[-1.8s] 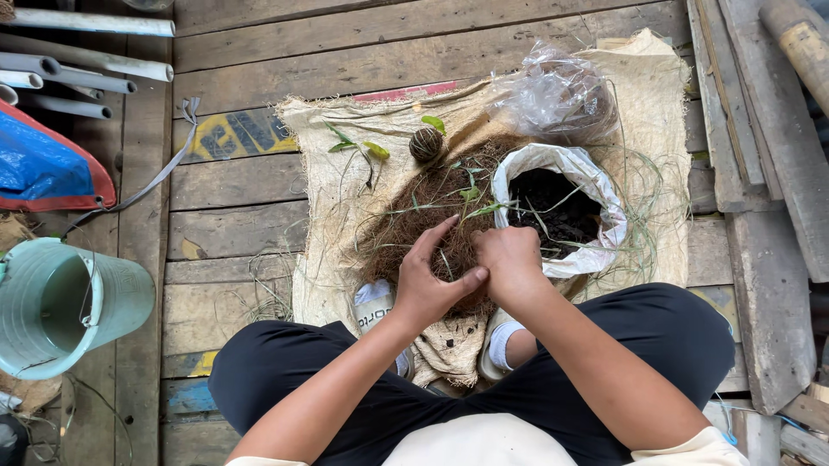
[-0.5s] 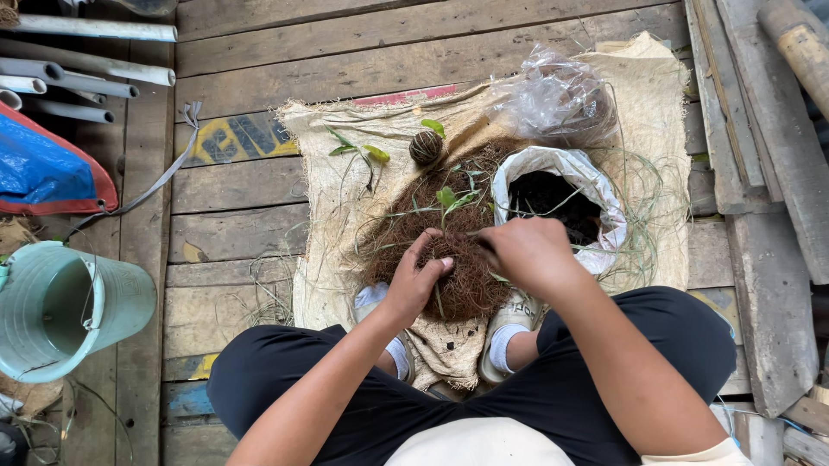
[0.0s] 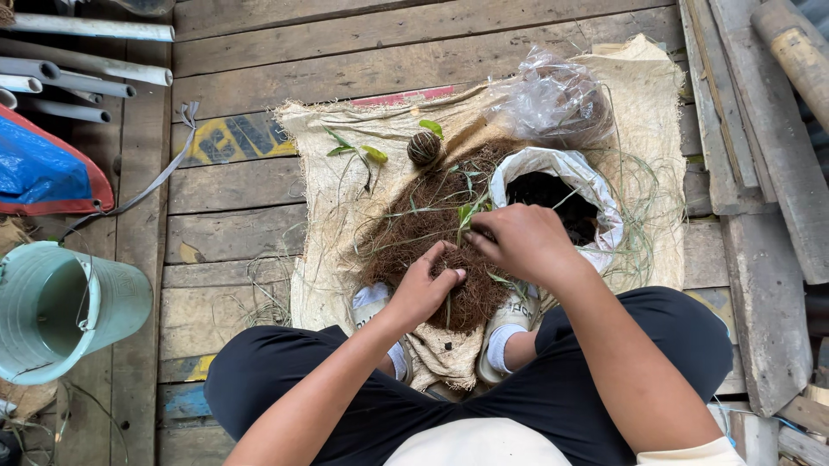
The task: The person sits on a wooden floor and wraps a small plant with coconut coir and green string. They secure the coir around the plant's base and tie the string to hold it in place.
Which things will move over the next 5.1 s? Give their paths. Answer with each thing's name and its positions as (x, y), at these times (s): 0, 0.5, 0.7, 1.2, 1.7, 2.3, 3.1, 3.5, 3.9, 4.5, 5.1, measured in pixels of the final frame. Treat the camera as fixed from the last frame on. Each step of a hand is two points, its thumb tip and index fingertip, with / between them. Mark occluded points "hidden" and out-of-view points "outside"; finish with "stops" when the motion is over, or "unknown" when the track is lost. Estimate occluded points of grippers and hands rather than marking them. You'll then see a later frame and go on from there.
coir-wrapped ball with small green plant: (456, 269) (426, 247) (426, 248) (423, 238) (403, 228) (426, 240) (395, 226) (417, 236) (444, 255) (442, 269) (445, 301)
pale green wrapping string: (460, 237) (434, 272) (431, 275) (435, 255) (419, 252) (434, 245) (409, 243) (424, 244) (445, 256) (450, 262) (466, 260)
left hand: (460, 269)/(453, 245) (429, 245)/(428, 223) (423, 242)/(425, 224) (427, 238)/(416, 212) (407, 231)/(398, 215) (431, 249)/(414, 219) (386, 223)/(382, 208) (405, 232)/(399, 215) (439, 274)/(435, 226) (433, 284)/(442, 243) (443, 332)/(457, 274)
right hand: (471, 239)/(473, 230) (438, 258)/(442, 255) (439, 256)/(439, 254) (441, 270)/(447, 266) (432, 285)/(435, 281) (439, 270)/(441, 270) (426, 299)/(424, 292) (439, 287)/(443, 278) (485, 274)/(477, 259) (482, 247)/(483, 233) (479, 232)/(490, 235)

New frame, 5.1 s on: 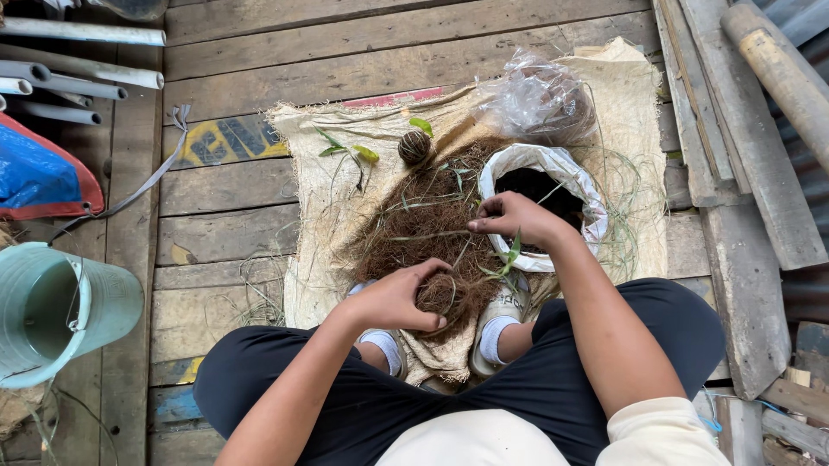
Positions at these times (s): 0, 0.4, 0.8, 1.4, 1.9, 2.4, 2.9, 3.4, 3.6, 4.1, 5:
coir-wrapped ball with small green plant: (439, 295) (432, 277) (416, 250) (402, 232) (394, 237) (391, 234) (403, 227) (377, 220) (371, 219) (371, 227) (379, 223)
pale green wrapping string: (460, 256) (450, 241) (444, 229) (410, 231) (407, 247) (397, 244) (411, 232) (398, 243) (391, 246) (382, 234) (383, 231)
left hand: (438, 325)/(450, 268) (424, 307)/(428, 242) (418, 281)/(400, 215) (406, 256)/(391, 205) (392, 228)/(396, 218) (381, 222)/(390, 211) (399, 235)/(385, 203) (385, 216)/(359, 204) (368, 211)/(358, 204) (348, 214)/(373, 216) (347, 213)/(366, 209)
right hand: (471, 228)/(483, 231) (474, 223)/(485, 221) (473, 239)/(479, 223) (420, 257)/(420, 244) (422, 264)/(420, 253) (408, 287)/(405, 276) (430, 260)/(428, 251) (417, 272)/(419, 266) (413, 281)/(414, 279) (404, 278)/(403, 276) (409, 269)/(406, 266)

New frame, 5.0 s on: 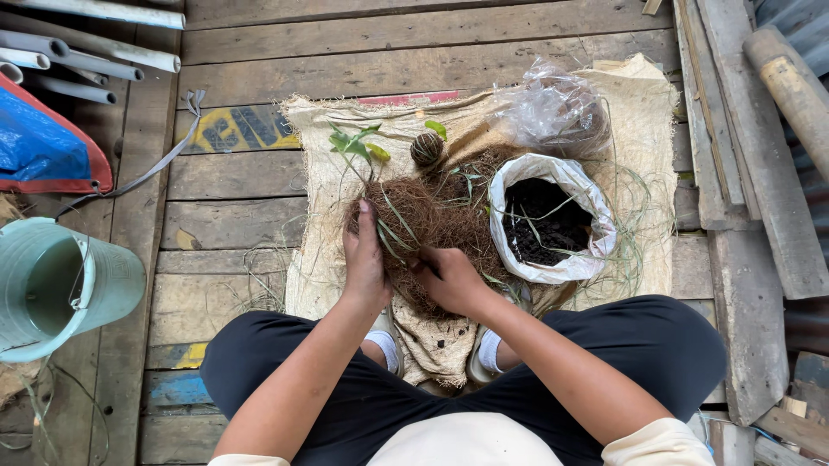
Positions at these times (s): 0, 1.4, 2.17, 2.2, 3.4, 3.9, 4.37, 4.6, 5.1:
coir-wrapped ball with small green plant: (392, 219) (425, 262) (435, 289) (436, 288) (406, 243) (401, 235) (400, 232) (391, 226) (381, 215)
pale green wrapping string: (395, 228) (425, 261) (433, 284) (433, 284) (413, 225) (410, 218) (405, 219) (397, 215) (385, 207)
left hand: (363, 207)/(381, 204) (428, 291)/(390, 228) (426, 290)/(438, 282) (428, 293)/(436, 282) (411, 270)/(391, 218) (412, 258)/(389, 207) (424, 260)/(386, 208) (420, 251)/(378, 202) (399, 232)/(349, 193)
right hand: (418, 267)/(415, 263) (474, 286)/(478, 259) (473, 263)/(473, 238) (473, 260)/(473, 237) (445, 215)/(449, 211) (440, 212)/(444, 214) (448, 199)/(449, 201) (439, 206)/(443, 203) (417, 230)/(426, 221)

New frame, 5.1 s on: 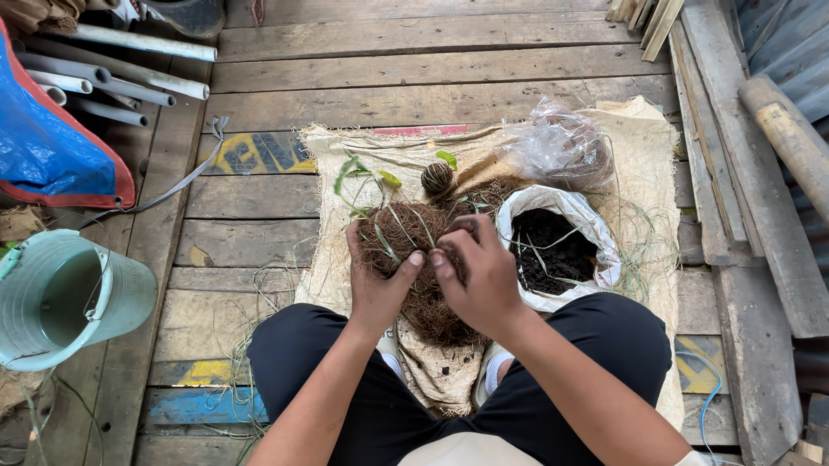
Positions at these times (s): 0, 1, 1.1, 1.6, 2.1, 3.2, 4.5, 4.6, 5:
coir-wrapped ball with small green plant: (400, 238) (404, 233) (402, 233) (404, 226) (388, 224) (393, 225) (433, 251) (440, 260) (443, 269)
pale green wrapping string: (407, 230) (405, 234) (403, 235) (414, 229) (401, 227) (396, 228) (419, 256) (427, 262) (435, 266)
left hand: (417, 255)/(371, 217) (410, 257)/(379, 223) (414, 254)/(392, 223) (408, 248)/(364, 229) (383, 235)/(388, 226) (371, 236)/(399, 230) (392, 238)/(425, 248) (401, 241)/(425, 256) (410, 252)/(426, 265)
right hand: (436, 253)/(445, 245) (429, 251)/(436, 240) (430, 252)/(438, 238) (431, 254)/(441, 250) (422, 263)/(426, 267) (420, 264)/(424, 260) (469, 268)/(457, 239) (479, 259)/(460, 229) (473, 247)/(471, 229)

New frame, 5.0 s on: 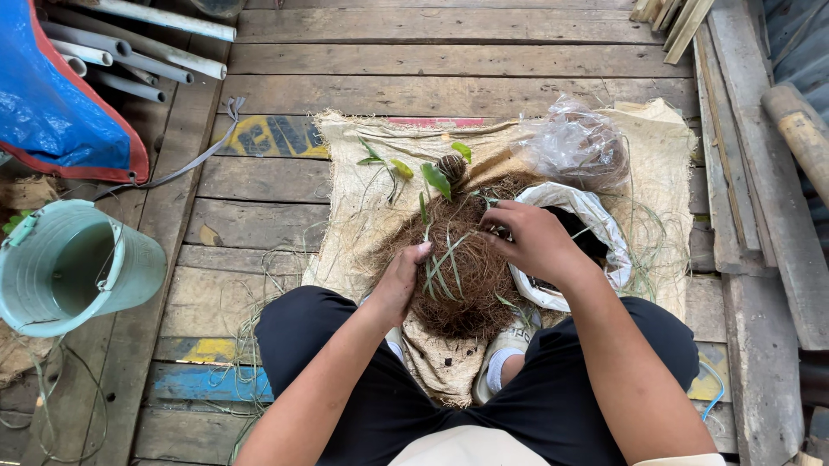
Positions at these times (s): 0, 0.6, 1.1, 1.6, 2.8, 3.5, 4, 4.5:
coir-wrapped ball with small green plant: (456, 263) (456, 266) (458, 257) (446, 243) (435, 234) (415, 233) stops
pale green wrapping string: (448, 259) (457, 265) (462, 245) (450, 235) (434, 253) (434, 236) stops
left hand: (424, 243)/(439, 258) (440, 256)/(424, 257) (472, 273)/(442, 233) (464, 259)/(423, 221) (421, 234)/(415, 211) (393, 223)/(411, 236) (398, 223)/(405, 220) (401, 228)/(419, 241)
right hand: (488, 242)/(486, 223) (493, 214)/(505, 207) (484, 227)/(498, 228) (492, 241)/(492, 226) (461, 282)/(435, 233) (482, 245)/(490, 249) (482, 257)/(490, 263) (457, 262)/(462, 263)

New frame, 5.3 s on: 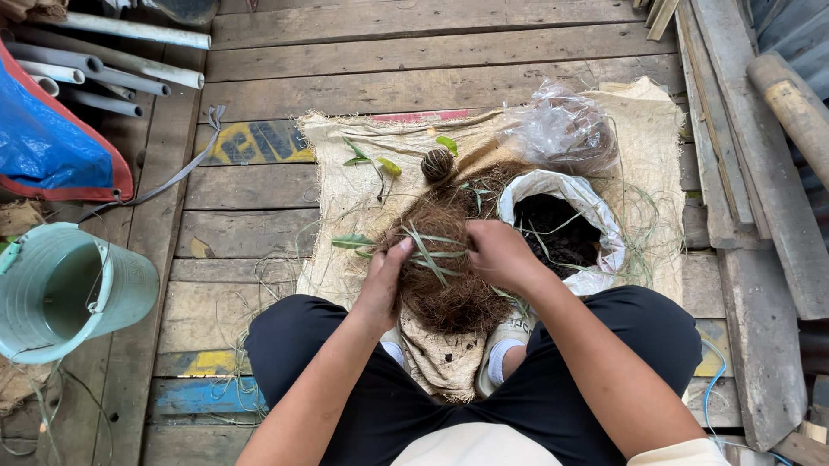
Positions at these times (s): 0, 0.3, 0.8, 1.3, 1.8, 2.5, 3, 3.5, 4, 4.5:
coir-wrapped ball with small green plant: (429, 250) (434, 253) (441, 272) (419, 244) (384, 229) (382, 227) (407, 242) (428, 256) (423, 251) (411, 244)
pale green wrapping string: (429, 252) (435, 256) (451, 268) (429, 239) (393, 232) (391, 230) (410, 246) (435, 260) (438, 253) (428, 250)
left hand: (409, 242)/(422, 245) (423, 256)/(420, 233) (455, 282)/(438, 246) (434, 256)/(408, 223) (370, 228)/(367, 213) (362, 224)/(376, 222) (379, 229)/(402, 236) (419, 252)/(410, 228) (429, 259)/(409, 229) (415, 250)/(392, 218)
right hand: (471, 253)/(472, 246) (479, 242)/(468, 214) (476, 220)/(484, 204) (455, 238)/(465, 239) (415, 290)/(414, 282) (415, 278)/(416, 279) (444, 261)/(444, 260) (468, 229)/(467, 217) (480, 217)/(485, 219) (453, 261)/(447, 261)

